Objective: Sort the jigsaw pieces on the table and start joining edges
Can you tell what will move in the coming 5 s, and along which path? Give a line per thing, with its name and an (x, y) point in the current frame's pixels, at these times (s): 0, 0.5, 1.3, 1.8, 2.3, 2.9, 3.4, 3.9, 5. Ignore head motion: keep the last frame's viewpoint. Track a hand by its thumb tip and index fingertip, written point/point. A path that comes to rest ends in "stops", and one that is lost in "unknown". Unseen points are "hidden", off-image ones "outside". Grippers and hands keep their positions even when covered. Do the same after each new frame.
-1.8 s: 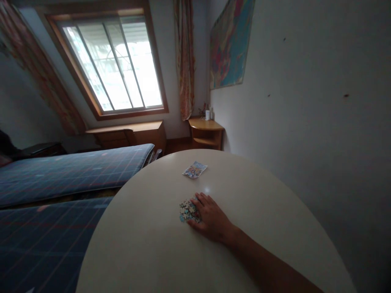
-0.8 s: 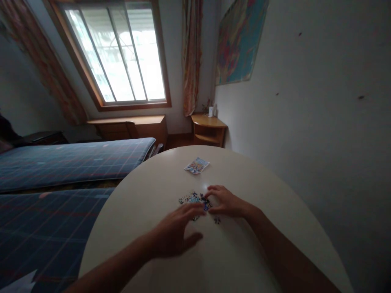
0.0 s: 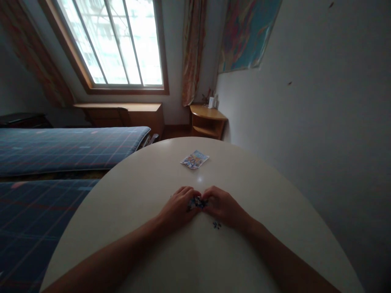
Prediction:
left hand: (198, 208)/(201, 198) (198, 202)/(200, 200) (191, 193)/(192, 190) (191, 195)/(192, 194) (193, 194)/(193, 191) (193, 194)/(192, 194) (187, 186)/(187, 182) (186, 206)/(191, 197) (194, 196)/(199, 192)
right hand: (203, 207)/(202, 200) (203, 201)/(202, 198) (207, 193)/(202, 187) (206, 196)/(200, 194) (199, 196)/(197, 195) (200, 197)/(197, 196) (205, 190)/(203, 188) (200, 202)/(198, 196) (199, 196)/(199, 195)

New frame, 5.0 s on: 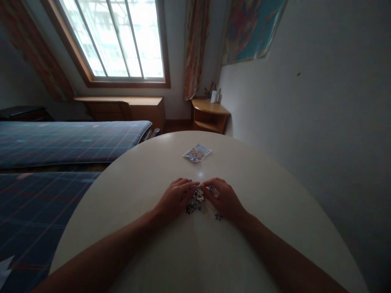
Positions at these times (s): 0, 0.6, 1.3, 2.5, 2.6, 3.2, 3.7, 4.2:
left hand: (196, 189)/(202, 185) (193, 188)/(198, 185) (187, 194)/(188, 178) (183, 205)/(193, 193) (184, 207)/(193, 193) (190, 195)/(191, 194) (193, 201)/(194, 196) (190, 190)/(191, 188)
right hand: (202, 188)/(202, 188) (203, 189)/(203, 188) (199, 203)/(195, 189) (193, 213)/(190, 198) (195, 207)/(192, 199) (196, 205)/(196, 196) (202, 193)/(201, 192) (204, 189)/(205, 186)

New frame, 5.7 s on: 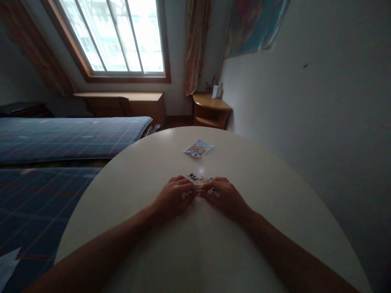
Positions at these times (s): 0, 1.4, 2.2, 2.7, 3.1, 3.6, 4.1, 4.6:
left hand: (197, 193)/(198, 195) (192, 188)/(193, 191) (182, 189)/(188, 184) (175, 199)/(175, 192) (182, 187)/(184, 186) (184, 186)/(184, 181) (186, 191)/(190, 186) (194, 200)/(202, 188)
right hand: (199, 194)/(201, 191) (199, 196)/(201, 195) (205, 189)/(199, 184) (202, 194)/(202, 177) (205, 192)/(198, 181) (205, 191)/(200, 182) (206, 193)/(204, 177) (208, 197)/(204, 178)

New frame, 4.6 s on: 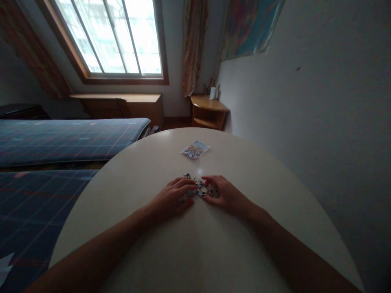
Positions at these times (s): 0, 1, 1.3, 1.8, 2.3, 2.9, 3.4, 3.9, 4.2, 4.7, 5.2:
pile of jigsaw pieces: (198, 190) (204, 190) (202, 188) (198, 189) (193, 190) (192, 194) (195, 195) (198, 194) (199, 195) (191, 204) (189, 197)
left hand: (192, 201)/(200, 189) (193, 203)/(200, 187) (193, 204)/(201, 188) (195, 201)/(197, 197) (189, 191)/(191, 175) (186, 184)/(189, 179) (184, 188)/(184, 176) (185, 196)/(193, 190) (183, 184)/(187, 183) (186, 182)/(193, 177) (217, 243)/(221, 201)
right hand: (205, 197)/(201, 179) (214, 185)/(210, 178) (208, 200)/(207, 192) (203, 198)/(201, 197) (201, 203)/(198, 183) (211, 189)/(199, 181) (219, 180)/(211, 175) (214, 194)/(207, 190) (218, 184)/(212, 182) (188, 236)/(189, 187) (217, 176)/(211, 172)

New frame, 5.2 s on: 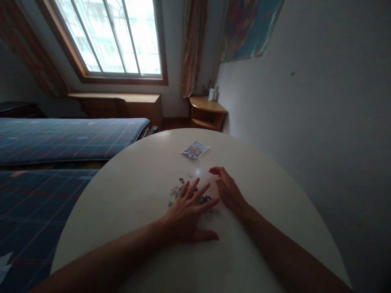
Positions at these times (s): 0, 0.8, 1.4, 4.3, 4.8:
pile of jigsaw pieces: (188, 195) (164, 171) (155, 169) (159, 169) (159, 169)
left hand: (215, 239)/(219, 199) (183, 168)/(185, 164) (185, 169)/(184, 162) unknown
right hand: (216, 175)/(210, 171) (209, 180)/(205, 172) (197, 177)/(192, 167) unknown

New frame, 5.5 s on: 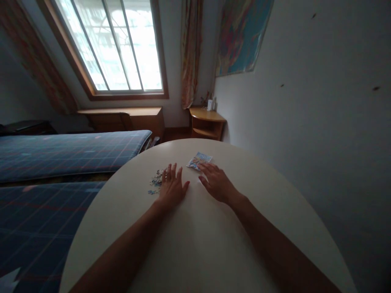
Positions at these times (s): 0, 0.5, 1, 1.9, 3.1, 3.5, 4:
pile of jigsaw pieces: (160, 179) (160, 179) (160, 179) (160, 179) (164, 175) (171, 176) (199, 191)
left hand: (188, 182)/(183, 168) (185, 180)/(188, 169) (199, 186)/(199, 174) (202, 200)/(203, 183) (182, 178)/(171, 166) (179, 178)/(176, 169) (203, 198)/(206, 183)
right hand: (201, 175)/(197, 165) (204, 180)/(203, 173) (204, 181)/(203, 170) (204, 196)/(202, 179) (204, 196)/(203, 180) (204, 196)/(203, 180) (209, 184)/(203, 181)

